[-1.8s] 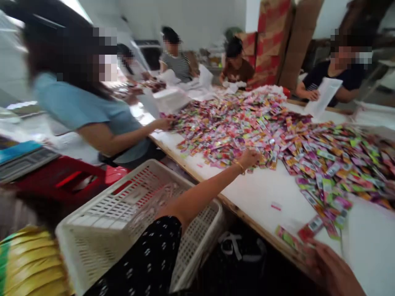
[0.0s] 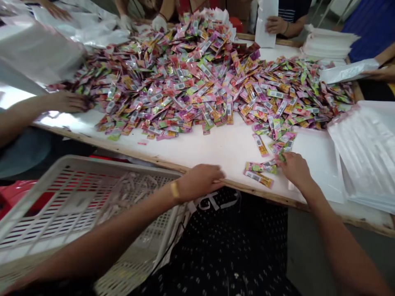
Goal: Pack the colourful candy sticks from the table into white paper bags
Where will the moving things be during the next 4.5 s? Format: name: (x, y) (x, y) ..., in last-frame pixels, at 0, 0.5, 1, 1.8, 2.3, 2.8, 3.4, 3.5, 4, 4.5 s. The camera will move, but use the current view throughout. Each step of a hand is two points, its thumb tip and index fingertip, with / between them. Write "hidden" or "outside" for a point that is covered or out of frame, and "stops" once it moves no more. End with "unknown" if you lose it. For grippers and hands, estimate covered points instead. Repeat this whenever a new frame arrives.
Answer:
white padded bag: (318, 163) (318, 163) (318, 163) (318, 163) (318, 163) (318, 163) (318, 163) (318, 163) (318, 163) (311, 169)
bunch of green and purple candy sticks: (262, 172) (259, 156) (249, 144) (230, 144) (218, 147) (233, 150) (215, 144) (219, 151) (233, 147) (228, 146)
left hand: (223, 187)/(223, 182) (247, 166)/(248, 163) (258, 148)/(249, 151) (236, 141)/(234, 142) (230, 144)/(223, 146) unknown
right hand: (279, 160)/(282, 157) (274, 156)/(275, 155) (250, 150)/(250, 153) (255, 139)/(259, 141) (251, 148)/(256, 152) (243, 147)/(246, 151) (239, 167)/(240, 161) (242, 160)/(244, 161) (273, 148)/(274, 139) (311, 138)/(311, 137)

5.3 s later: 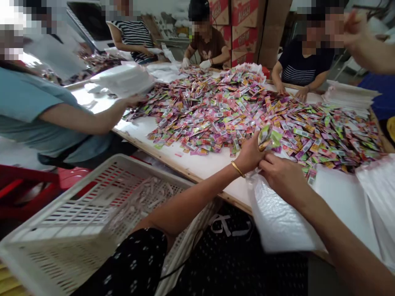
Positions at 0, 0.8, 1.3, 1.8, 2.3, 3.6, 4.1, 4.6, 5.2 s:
white padded bag: (284, 214) (269, 225) (264, 209) (266, 209) (267, 205) (248, 197) (249, 227) (245, 192) (259, 193)
bunch of green and purple candy sticks: (268, 139) (262, 162) (265, 159) (271, 156) (274, 147) (271, 155) (253, 170) (257, 161) (265, 143)
left hand: (268, 150)/(264, 137) (264, 175)/(260, 161) (266, 175)/(260, 171) (269, 168)/(256, 167) (278, 157)/(264, 160) (266, 160)/(264, 156) (254, 180)/(251, 178) unknown

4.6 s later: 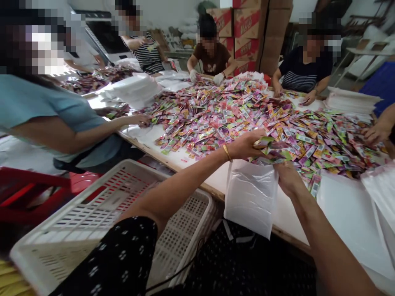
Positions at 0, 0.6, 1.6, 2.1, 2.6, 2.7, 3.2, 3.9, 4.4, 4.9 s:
white padded bag: (251, 197) (265, 198) (264, 177) (294, 173) (309, 171) (306, 173) (310, 168) stops
bunch of green and purple candy sticks: (262, 166) (270, 149) hidden hidden hidden hidden hidden hidden hidden hidden
bunch of pink and orange candy sticks: hidden hidden hidden hidden hidden hidden (243, 168) (241, 161) (242, 153) (240, 158)
right hand: (270, 158)/(265, 157) (289, 149)/(279, 150) (288, 169)/(274, 161) unknown

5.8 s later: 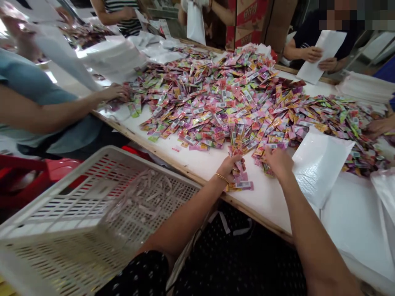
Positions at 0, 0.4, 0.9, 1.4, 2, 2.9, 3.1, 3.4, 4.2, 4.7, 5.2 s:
white padded bag: (321, 166) (321, 166) (321, 166) (321, 166) (321, 166) (321, 166) (314, 168) (311, 168) (307, 216) (307, 208) (317, 200)
bunch of pink and orange candy sticks: (238, 163) (236, 166) (252, 165) (261, 168) (261, 173) (259, 175) (249, 174) (250, 170) (332, 155) (349, 167) (362, 163)
left hand: (244, 158)/(242, 160) (240, 160)/(240, 162) (254, 163)/(251, 160) (266, 173)/(262, 161) (262, 167)/(259, 157) (273, 176)/(264, 175) (256, 164)/(260, 167) (256, 161)/(263, 166) (341, 174)/(332, 144) (351, 192)/(342, 155) (354, 186)/(340, 155)
right hand: (264, 149)/(270, 155) (260, 152)/(264, 151) (268, 157)/(264, 152) (269, 160)/(265, 153) (266, 174)/(267, 168) unknown

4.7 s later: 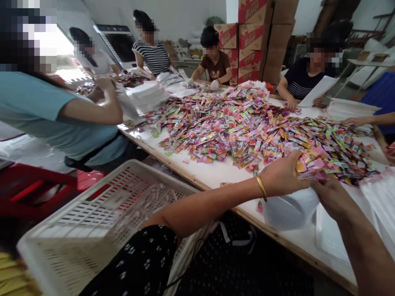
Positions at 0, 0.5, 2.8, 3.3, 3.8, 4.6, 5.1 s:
white padded bag: (290, 204) (297, 196) (256, 209) (256, 209) (281, 227) (278, 225) (284, 218)
right hand: (303, 180)/(300, 175) (320, 167)/(312, 164) (259, 235)/(267, 232) (262, 245)/(259, 254) (306, 263)/(309, 274) (301, 269)/(286, 253) (305, 264)/(301, 262)

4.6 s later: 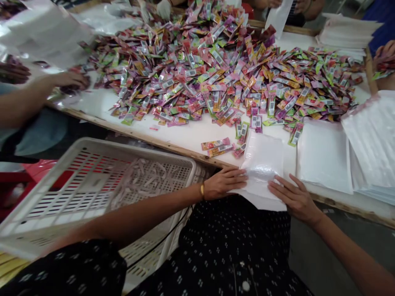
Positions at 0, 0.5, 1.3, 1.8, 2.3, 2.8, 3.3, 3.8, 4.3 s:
white padded bag: (262, 170) (268, 163) (265, 165) hidden hidden hidden hidden hidden hidden
bunch of mixed colourful candy sticks: (217, 147) (217, 147) (217, 147) (217, 147) (217, 147) (226, 125) (236, 140) (251, 142) (267, 144)
left hand: (237, 193)/(246, 187) (247, 169)/(240, 177) (241, 171)/(240, 162) unknown
right hand: (281, 197)/(269, 189) (285, 193)/(282, 192) (278, 180)/(280, 180) unknown

